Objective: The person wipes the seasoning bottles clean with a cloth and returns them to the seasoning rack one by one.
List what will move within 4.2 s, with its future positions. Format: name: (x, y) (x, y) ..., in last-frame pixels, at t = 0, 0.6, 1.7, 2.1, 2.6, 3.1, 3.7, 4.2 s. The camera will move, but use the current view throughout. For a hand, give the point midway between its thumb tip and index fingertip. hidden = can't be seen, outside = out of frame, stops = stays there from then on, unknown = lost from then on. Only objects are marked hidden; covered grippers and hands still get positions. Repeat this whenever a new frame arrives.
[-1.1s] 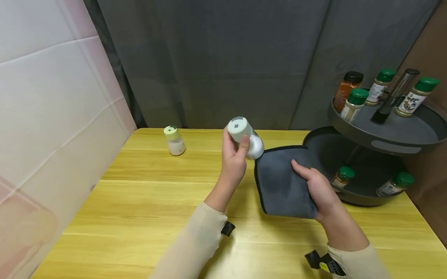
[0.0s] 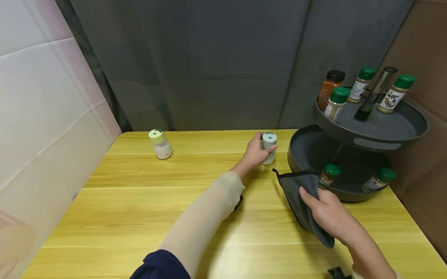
shaker bottle with pale yellow cap: (161, 144) (161, 144) (161, 144) (161, 144) (161, 144) (161, 144) (160, 144) (176, 129)
folded gray cloth with pink inside: (304, 204) (298, 203) (274, 201) (275, 203) (275, 204) (274, 205) (269, 210) (279, 186)
left hand: (261, 140) (247, 134) (212, 166) (215, 168) (212, 168) (156, 139) (151, 138) (172, 121)
right hand: (288, 189) (283, 182) (272, 184) (282, 185) (279, 190) (270, 191) (262, 193) (281, 170)

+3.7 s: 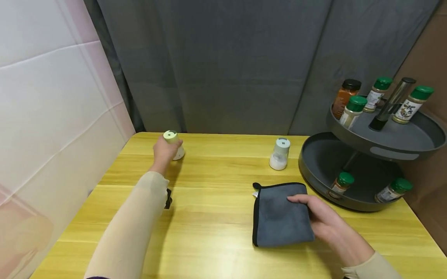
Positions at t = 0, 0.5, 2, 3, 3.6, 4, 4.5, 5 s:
shaker bottle with pale yellow cap: (174, 145) (194, 130) hidden hidden hidden hidden hidden hidden
folded gray cloth with pink inside: (282, 215) (293, 191) (251, 166) (250, 168) (253, 169) (252, 165) (254, 159) (251, 159)
left hand: (165, 139) (189, 123) (236, 171) (235, 170) (241, 173) (237, 166) (239, 161) (238, 162)
right hand: (274, 197) (294, 175) (250, 168) (248, 166) (248, 165) (250, 162) (251, 157) (247, 157)

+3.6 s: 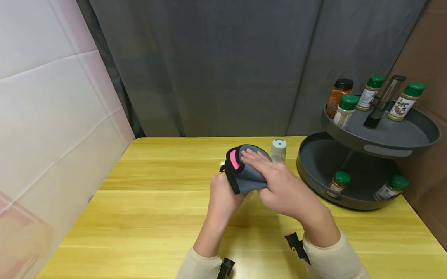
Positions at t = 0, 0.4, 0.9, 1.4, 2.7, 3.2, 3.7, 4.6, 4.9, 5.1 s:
shaker bottle with pale yellow cap: hidden hidden hidden hidden (239, 196) (242, 199) (236, 168) (245, 172) (237, 167) (242, 170)
folded gray cloth with pink inside: (247, 170) (247, 166) (249, 160) (245, 160) (247, 172) (246, 172) (252, 158) (261, 165) (255, 169) (259, 167)
left hand: (237, 174) (233, 167) (235, 163) (234, 163) (236, 176) (236, 175) (232, 158) (236, 160) (230, 157) (234, 159)
right hand: (243, 166) (244, 163) (246, 158) (242, 158) (248, 168) (244, 166) (238, 158) (243, 160) (237, 167) (241, 160)

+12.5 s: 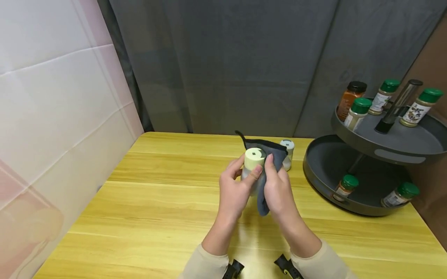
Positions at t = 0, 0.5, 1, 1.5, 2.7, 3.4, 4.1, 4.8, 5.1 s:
shaker bottle with pale yellow cap: (253, 169) (252, 162) (256, 157) (257, 156) (256, 156) (256, 156) (253, 155) (248, 169) (247, 165)
folded gray cloth with pink inside: (270, 164) (269, 169) (273, 155) (275, 153) (273, 158) (273, 160) (269, 163) (267, 160) (265, 167)
left hand: (245, 158) (245, 151) (249, 147) (251, 147) (249, 147) (250, 147) (247, 146) (241, 159) (241, 156)
right hand: (252, 156) (253, 157) (258, 147) (259, 148) (257, 151) (259, 147) (255, 152) (250, 156) (249, 160)

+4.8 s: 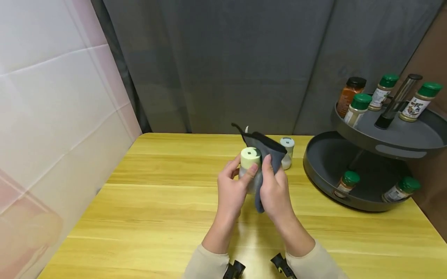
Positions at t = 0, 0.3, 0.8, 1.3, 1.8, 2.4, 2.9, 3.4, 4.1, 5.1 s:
folded gray cloth with pink inside: (267, 159) (266, 165) (267, 162) (267, 157) (272, 168) (267, 162) (269, 157) (268, 156) (261, 177) (269, 167)
left hand: (242, 158) (241, 155) (243, 153) (243, 154) (232, 151) (244, 153) (246, 154) (246, 156) (241, 151) (246, 154)
right hand: (250, 155) (249, 159) (251, 157) (249, 156) (263, 156) (251, 157) (252, 153) (252, 152) (247, 164) (253, 157)

